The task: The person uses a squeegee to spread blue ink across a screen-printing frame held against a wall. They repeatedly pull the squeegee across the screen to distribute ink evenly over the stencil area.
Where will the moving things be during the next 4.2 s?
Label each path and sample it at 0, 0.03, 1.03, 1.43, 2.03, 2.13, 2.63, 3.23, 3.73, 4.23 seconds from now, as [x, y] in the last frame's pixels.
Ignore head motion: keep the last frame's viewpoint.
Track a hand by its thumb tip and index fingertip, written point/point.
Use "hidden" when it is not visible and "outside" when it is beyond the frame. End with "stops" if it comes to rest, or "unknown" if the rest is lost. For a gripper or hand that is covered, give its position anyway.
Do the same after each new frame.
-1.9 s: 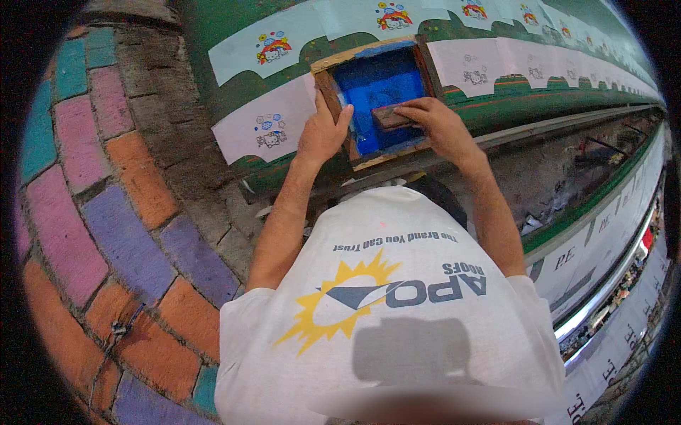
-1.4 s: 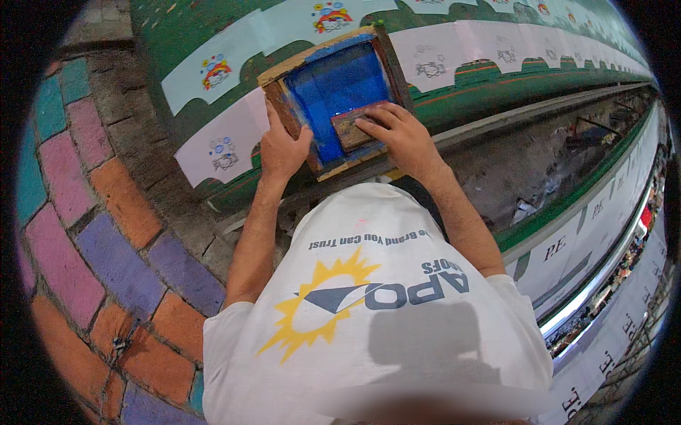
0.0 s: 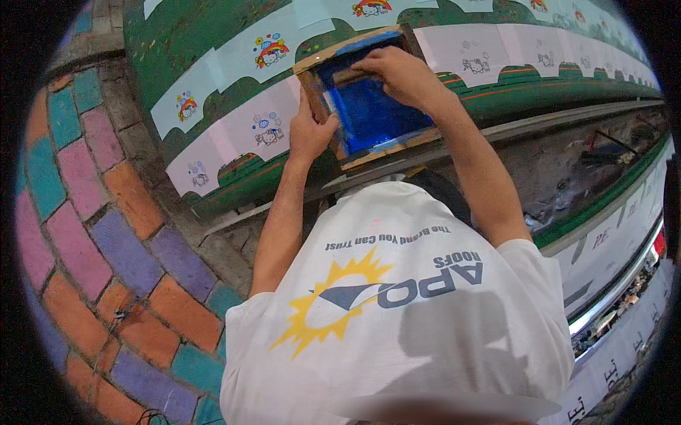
wooden screen-printing frame with blue mesh: [370, 97] [370, 96] [375, 93] [385, 84] [454, 66] [452, 67] [456, 68] [464, 68] [465, 70] [470, 66]
small wooden squeegee: [355, 73] [358, 77] [386, 115] [400, 111] [476, 84] [474, 80] [471, 80] [481, 97] [472, 58] [488, 92]
left hand: [335, 117]/[305, 83] [336, 116]/[304, 82] [344, 111]/[303, 80] [353, 111]/[311, 74] [429, 82]/[394, 44] [426, 82]/[394, 43] [428, 82]/[396, 46] [437, 81]/[401, 47] [438, 83]/[400, 48] [446, 82]/[407, 42]
right hand: [381, 77]/[354, 64] [384, 84]/[358, 70] [415, 128]/[387, 106] [427, 129]/[406, 104] [493, 102]/[481, 79] [488, 100]/[478, 76] [489, 86]/[473, 71] [500, 100]/[481, 85] [495, 70]/[472, 51] [510, 109]/[494, 87]

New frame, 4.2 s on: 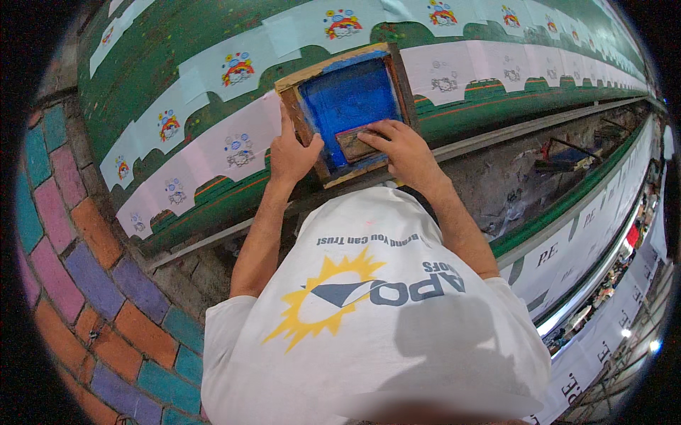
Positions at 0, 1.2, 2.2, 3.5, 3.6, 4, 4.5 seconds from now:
wooden screen-printing frame with blue mesh: [348, 113] [426, 88] [436, 89] [494, 76] stops
small wooden squeegee: [361, 141] [443, 111] [436, 59] [511, 98] [509, 99] [509, 100] [499, 62]
left hand: [320, 136]/[279, 101] [401, 103]/[372, 66] [411, 102]/[372, 68] [477, 87]/[452, 50] stops
right hand: [390, 154]/[365, 135] [461, 117]/[443, 101] [459, 68]/[437, 53] [521, 113]/[514, 94] [518, 114]/[512, 95] [517, 114]/[511, 96] [512, 73]/[500, 59]

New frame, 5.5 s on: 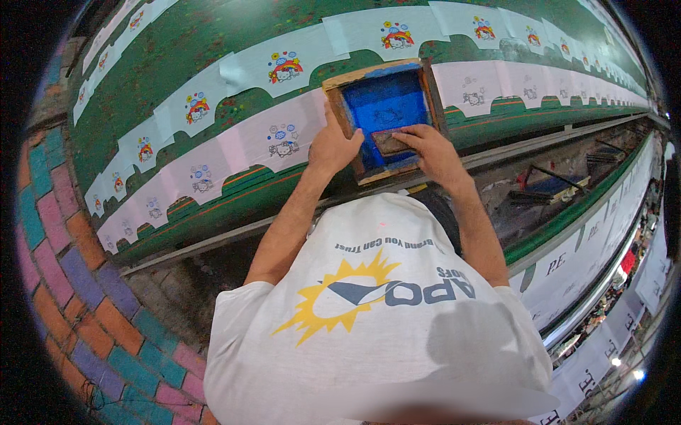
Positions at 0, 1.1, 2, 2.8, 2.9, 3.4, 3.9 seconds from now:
wooden screen-printing frame with blue mesh: [386, 118] [454, 101] [455, 101] [460, 102] [458, 101] [497, 93] [510, 94]
small wooden squeegee: [396, 141] [473, 124] [472, 121] [473, 124] [473, 125] [510, 119] [524, 115]
left hand: [358, 133]/[318, 102] [430, 115]/[403, 77] [432, 116]/[405, 78] [437, 114]/[406, 79] [436, 114]/[404, 79] [480, 107]/[456, 67] [497, 103]/[479, 71]
right hand: [420, 150]/[397, 132] [484, 137]/[476, 120] [483, 126]/[471, 114] [488, 135]/[474, 117] [489, 135]/[475, 118] [522, 130]/[513, 113] [532, 128]/[526, 112]

